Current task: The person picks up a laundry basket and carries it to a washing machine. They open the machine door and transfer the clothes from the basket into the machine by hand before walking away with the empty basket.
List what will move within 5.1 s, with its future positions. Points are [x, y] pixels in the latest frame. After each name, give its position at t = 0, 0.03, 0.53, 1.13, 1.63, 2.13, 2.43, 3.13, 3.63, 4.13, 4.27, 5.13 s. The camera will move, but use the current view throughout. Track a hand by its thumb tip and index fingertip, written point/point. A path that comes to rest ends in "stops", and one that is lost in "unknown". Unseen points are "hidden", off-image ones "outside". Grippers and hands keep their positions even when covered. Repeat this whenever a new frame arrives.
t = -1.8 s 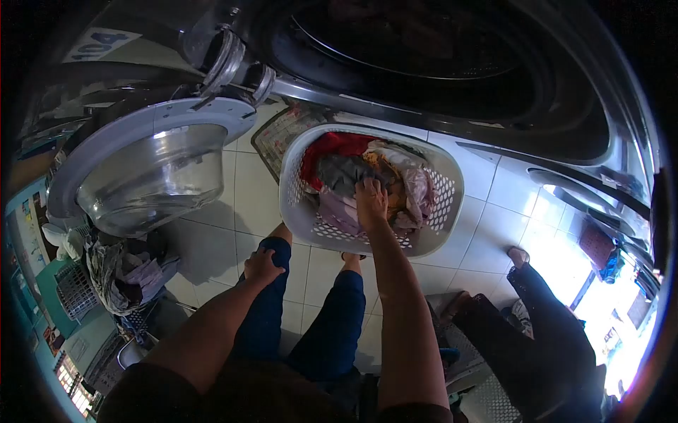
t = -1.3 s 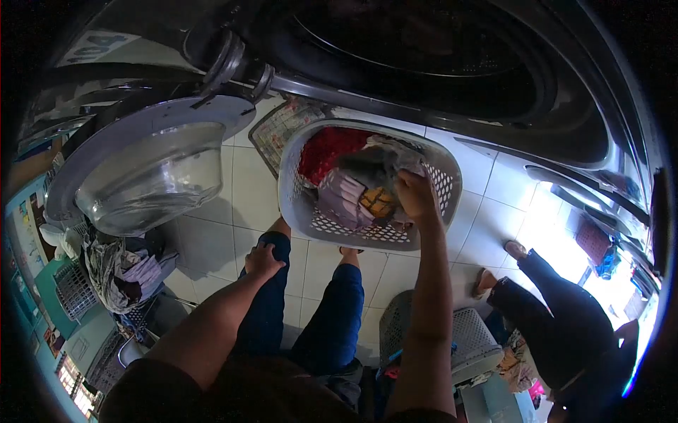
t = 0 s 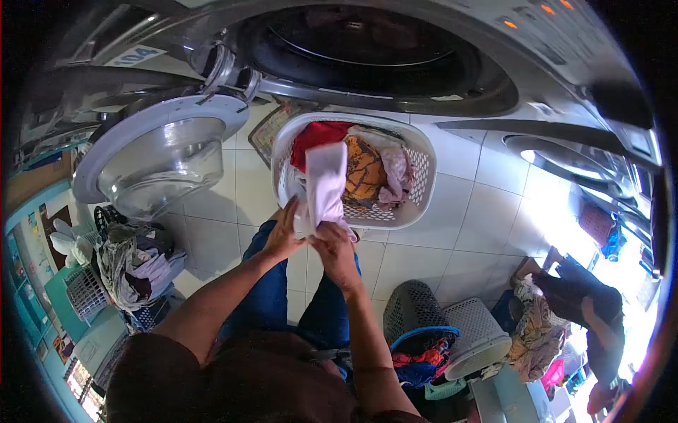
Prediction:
lilac garment: [325, 188] [327, 194] [358, 210] [356, 44] [357, 14] stops
pale pink garment: [394, 172] [394, 172] [394, 172] [394, 172] [394, 172] [394, 172] [394, 172] [405, 174] [376, 196] [394, 158] [382, 148] [394, 166]
left hand: [309, 232]/[299, 202] [314, 231]/[305, 201] [329, 234]/[349, 213] [316, 73]/[303, 44] [302, 186]/[311, 173] [292, 181]/[303, 181] [289, 181]/[298, 184] [304, 240]/[312, 231] [355, 233]/[366, 226] [382, 155]/[391, 140] [377, 143]/[385, 133] [353, 138]/[356, 130]
right hand: [316, 240]/[319, 231] [313, 246]/[316, 235] [431, 279]/[427, 265] [377, 210]/[380, 208] [367, 205]/[372, 203] [362, 209]/[365, 202] [362, 209]/[365, 203] [429, 186]/[435, 176] [424, 177]/[426, 173] [402, 168]/[414, 162] [399, 163]/[408, 155] [452, 199]/[466, 193]

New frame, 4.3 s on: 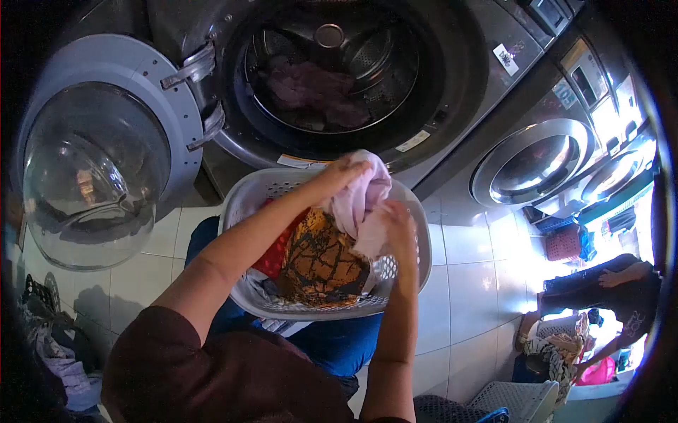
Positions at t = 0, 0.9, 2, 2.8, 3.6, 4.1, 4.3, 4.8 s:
pale pink garment: [362, 201] [399, 174] [331, 107] [301, 110] stops
orange and black patterned garment: [322, 261] [322, 261] [322, 261] [381, 214] [333, 211] [343, 216] [322, 106] [264, 95]
cream white garment: [347, 215] [347, 215] [347, 215] [347, 215] [347, 215] [347, 215] [347, 215] [347, 240]
left hand: [367, 163]/[369, 163] [345, 134]/[348, 128] [309, 43]/[301, 35] [380, 153]/[380, 134] [414, 56]/[418, 69] [344, 106]/[352, 113] [315, 46]/[313, 41] [336, 244]/[341, 228]
right hand: [387, 212]/[395, 202] [482, 177]/[491, 164] [426, 219]/[428, 199] [519, 150]/[515, 142] [567, 117]/[556, 106] [438, 189]/[434, 189] [373, 236]/[382, 232] [370, 200]/[371, 204]

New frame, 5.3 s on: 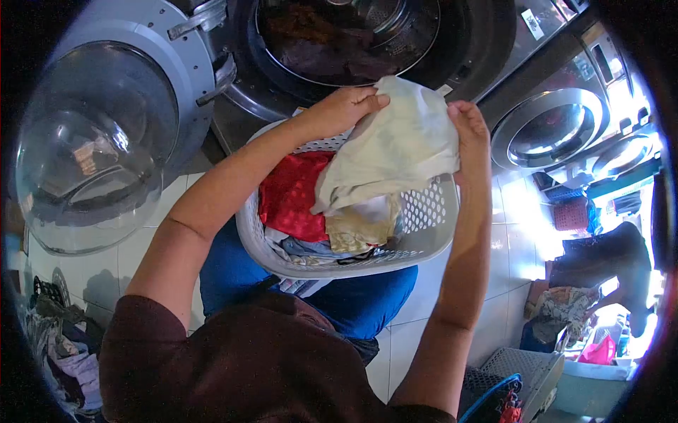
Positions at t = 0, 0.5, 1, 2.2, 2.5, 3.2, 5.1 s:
cream white garment: [394, 146] [400, 133] [381, 116] [292, 22] [292, 22] hidden hidden
yellow garment with red patch: [362, 224] [362, 224] [362, 224] [445, 113] [395, 141] [288, 29] hidden
red garment: [292, 197] [292, 197] [292, 197] [292, 197] [292, 197] [348, 128] [348, 27]
left hand: [387, 102]/[386, 103] [402, 83]/[377, 74] [379, 7]/[384, 15] [338, 57]/[340, 64] [393, 74]/[406, 92] [369, 95]/[380, 93] unknown
right hand: [451, 109]/[448, 107] [522, 98]/[536, 92] [495, 105]/[491, 101] [568, 162]/[573, 164] [441, 140]/[438, 134] [427, 89]/[421, 81] unknown

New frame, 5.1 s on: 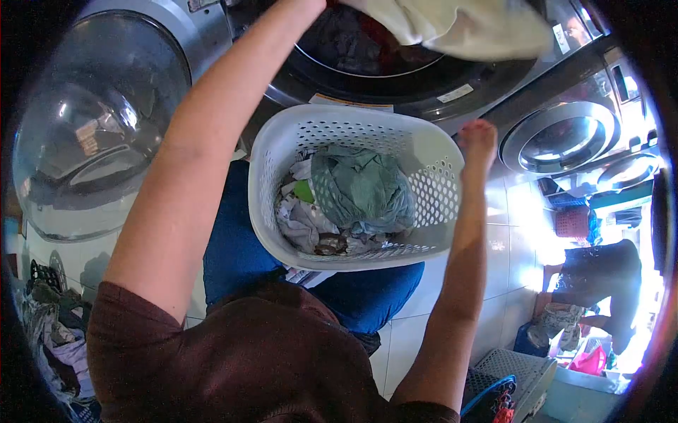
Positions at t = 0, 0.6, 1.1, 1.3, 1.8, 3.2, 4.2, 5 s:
white perforated laundry basket: [358, 188] [358, 188] [358, 193] [358, 196] [357, 196] [343, 209] [356, 194] [358, 197]
cream garment with black trim: hidden [391, 80] [391, 80] [399, 84] [341, 31] hidden hidden hidden
white printed shirt: hidden hidden [365, 194] [365, 194] [365, 194] [450, 166] [401, 50] [376, 55]
bluish white garment: hidden hidden [328, 163] [328, 163] [328, 163] [328, 163] [328, 163] [400, 155]

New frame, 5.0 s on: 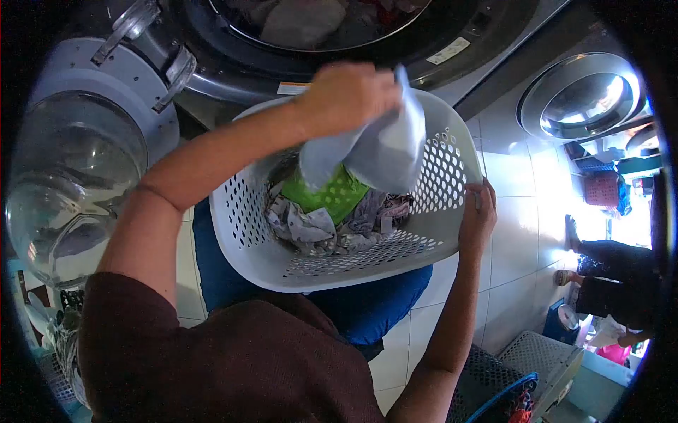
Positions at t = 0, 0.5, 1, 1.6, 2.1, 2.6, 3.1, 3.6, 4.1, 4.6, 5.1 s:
bluish white garment: [376, 143] [374, 232] hidden hidden hidden hidden hidden hidden hidden hidden hidden
lime green garment: [326, 192] [326, 192] [326, 192] [324, 191] [391, 174] [320, 18] [309, 20] stops
lavender grey garment: [367, 211] [367, 211] [367, 211] [367, 211] [367, 211] [367, 211] [355, 201] [388, 162] outside hidden hidden
white patterned garment: [302, 224] [302, 224] [302, 224] [302, 224] [302, 224] [302, 224] [302, 224] [302, 224] [302, 224] [309, 231] [358, 200]
left hand: [386, 113]/[385, 107] [397, 148]/[399, 136] outside [342, 170]/[349, 162] [405, 121]/[404, 121] outside [348, 187]/[365, 178] [376, 139]/[392, 124] outside [298, 227]/[321, 222] [343, 186]/[349, 183]

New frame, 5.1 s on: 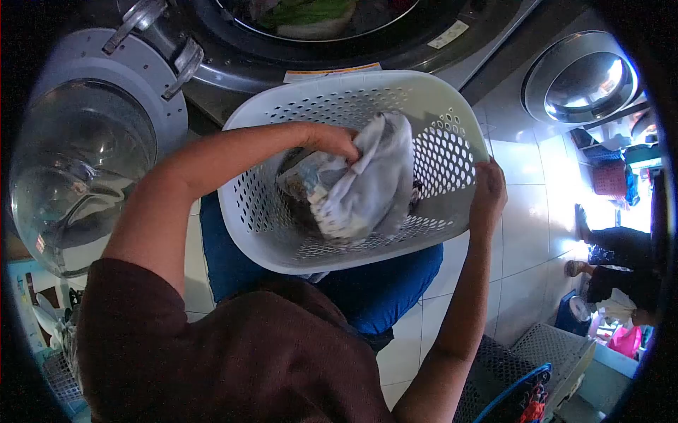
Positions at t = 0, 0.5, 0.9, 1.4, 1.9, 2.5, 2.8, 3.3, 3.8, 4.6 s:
small light blue garment: [313, 155] [313, 155] [341, 179] [353, 215] hidden hidden hidden hidden hidden hidden
white and olive garment: [294, 159] [294, 159] [294, 159] [294, 159] [294, 159] [305, 178] [355, 167] [347, 179] hidden hidden
small tan garment: hidden [304, 183] [304, 183] [304, 183] [304, 183] [314, 170] [356, 148] [404, 210] [399, 210] hidden

